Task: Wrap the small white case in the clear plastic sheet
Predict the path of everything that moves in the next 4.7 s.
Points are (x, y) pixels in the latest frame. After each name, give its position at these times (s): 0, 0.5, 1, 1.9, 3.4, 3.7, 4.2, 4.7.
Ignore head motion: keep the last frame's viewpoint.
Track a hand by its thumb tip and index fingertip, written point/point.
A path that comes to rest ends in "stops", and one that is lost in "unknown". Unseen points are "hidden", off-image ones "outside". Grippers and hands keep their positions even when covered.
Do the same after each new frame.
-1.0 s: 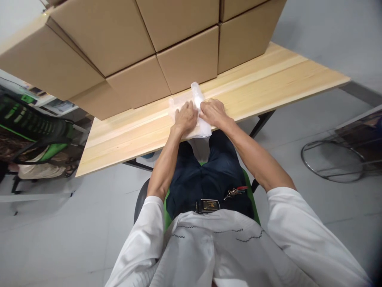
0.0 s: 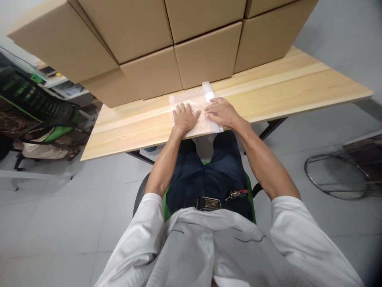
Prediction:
clear plastic sheet: (197, 112) (195, 113) (195, 112) (197, 107) (202, 96) (202, 98) (231, 95) (214, 98)
small white case: (209, 97) (212, 99) (215, 96) (220, 96) (224, 110) (215, 115) (233, 115) (195, 117)
left hand: (199, 111)/(190, 104) (190, 114)/(182, 106) (178, 116)/(176, 108) (208, 127)/(207, 117) (178, 104)/(180, 101) (198, 117)/(203, 109) (218, 110)/(224, 104) (194, 102)/(192, 97)
right hand: (207, 112)/(202, 115) (214, 106)/(215, 109) (220, 98)/(221, 107) (213, 99)/(223, 97) (215, 113)/(224, 106) (208, 114)/(217, 109) (224, 114)/(231, 111) (191, 124)/(196, 106)

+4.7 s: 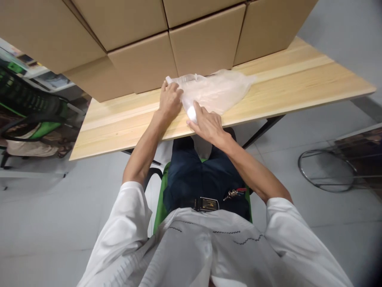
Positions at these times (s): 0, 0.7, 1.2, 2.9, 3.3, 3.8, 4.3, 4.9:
clear plastic sheet: (212, 92) (202, 99) (210, 101) (214, 103) (216, 100) (212, 100) (213, 100) (210, 99)
small white case: (192, 113) hidden hidden (174, 118) (172, 120) (185, 113) (188, 110) (187, 110)
left hand: (191, 97)/(188, 92) (183, 116)/(183, 111) (179, 120)/(180, 115) (174, 85)/(168, 87) unknown
right hand: (188, 121)/(193, 101) (201, 116)/(203, 105) (219, 118)/(223, 117) (216, 102)/(215, 90) (171, 126)/(162, 117) (179, 119)/(176, 110) (182, 117)/(184, 107) (181, 113)/(182, 107)

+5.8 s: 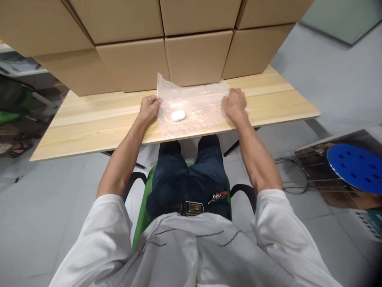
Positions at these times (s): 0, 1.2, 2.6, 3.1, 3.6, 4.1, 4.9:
clear plastic sheet: (193, 108) (199, 107) (202, 109) stops
left hand: (163, 101)/(159, 103) (161, 90)/(155, 90) (221, 123)/(220, 119) (220, 124)/(220, 121) (220, 126)/(221, 123) (220, 133)/(222, 123) (218, 129)/(221, 123)
right hand: (218, 91)/(223, 92) (239, 101)/(242, 101) (241, 111)/(239, 117) (243, 108)/(240, 113) (248, 105)/(244, 113) (249, 105)/(241, 113) (247, 113)/(240, 117)

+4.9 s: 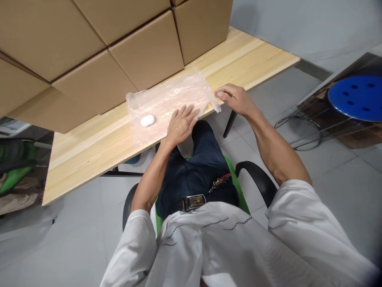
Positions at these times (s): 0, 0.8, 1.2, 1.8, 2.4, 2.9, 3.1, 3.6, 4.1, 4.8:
left hand: (196, 118)/(199, 110) (164, 117)/(163, 115) (163, 116)/(160, 111) (158, 129)/(150, 111) (160, 128)/(152, 115) (152, 130)/(153, 120) (150, 132)/(152, 122) (144, 129)/(148, 116) (147, 138)/(148, 129) (163, 147)/(159, 132)
right hand: (214, 93)/(213, 98) (207, 106)/(204, 104) (214, 102)/(208, 101) (219, 100)/(212, 99) (207, 116)/(193, 108) (201, 120)/(194, 117) (199, 120)/(194, 117) (201, 117)/(195, 116) (190, 125)/(186, 123) (168, 122)/(164, 116)

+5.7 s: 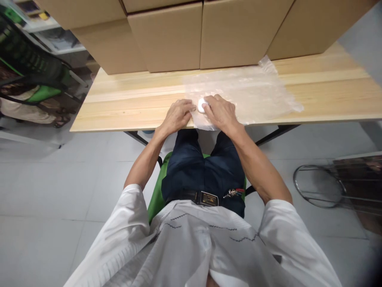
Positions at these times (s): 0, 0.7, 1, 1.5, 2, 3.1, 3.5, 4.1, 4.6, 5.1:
clear plastic sheet: (236, 96) (240, 93) (242, 94) (245, 93) (239, 90) (243, 95) (247, 95) (244, 93) (244, 92) (218, 91)
small white case: (202, 105) (205, 101) (209, 101) (210, 107) (211, 112) (207, 111) (205, 109) (206, 108) (205, 107) (205, 113)
left hand: (188, 115)/(197, 110) (195, 106)/(202, 104) (209, 100)/(210, 100) (218, 99)/(218, 95) (219, 99)/(218, 96) (227, 93)/(228, 93) (228, 78)/(224, 85) (200, 112)/(211, 106) (199, 112)/(210, 109) (196, 117)/(200, 112)
right hand: (200, 104)/(202, 101) (201, 102)/(205, 101) (204, 103)/(206, 103) (212, 94)/(216, 105) (213, 114)/(208, 108) (204, 117)/(209, 111) (202, 113)/(207, 107) (204, 113)/(208, 105) (205, 110)/(207, 105) (212, 116)/(208, 113)

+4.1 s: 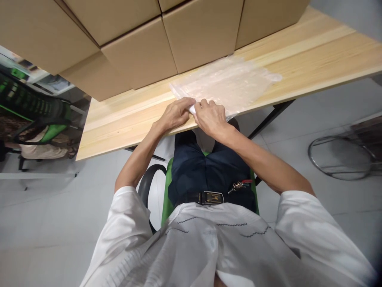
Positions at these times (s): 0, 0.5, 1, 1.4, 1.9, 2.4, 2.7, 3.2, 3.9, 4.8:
clear plastic sheet: (223, 86) (223, 85) (198, 91) (202, 88) (204, 89) stops
small white case: (193, 109) (192, 108) (193, 114) (208, 111) (206, 112) (205, 108) (206, 107) (206, 106) (205, 106) (210, 105)
left hand: (187, 114)/(197, 106) (186, 115)/(197, 109) (185, 121)/(188, 114) (200, 117)/(202, 113) (200, 116)/(196, 118) (191, 110)/(187, 116) (189, 106)/(181, 114) (186, 107)/(181, 111) (187, 106)/(184, 105) (212, 108)/(210, 104)
right hand: (191, 115)/(194, 106) (191, 112)/(193, 106) (198, 116)/(196, 113) (211, 116)/(202, 106) (208, 116)/(206, 113) (210, 107)/(214, 112) (213, 103)/(214, 108) (219, 99)/(219, 99) (227, 96)/(228, 99) (238, 90)/(234, 88)

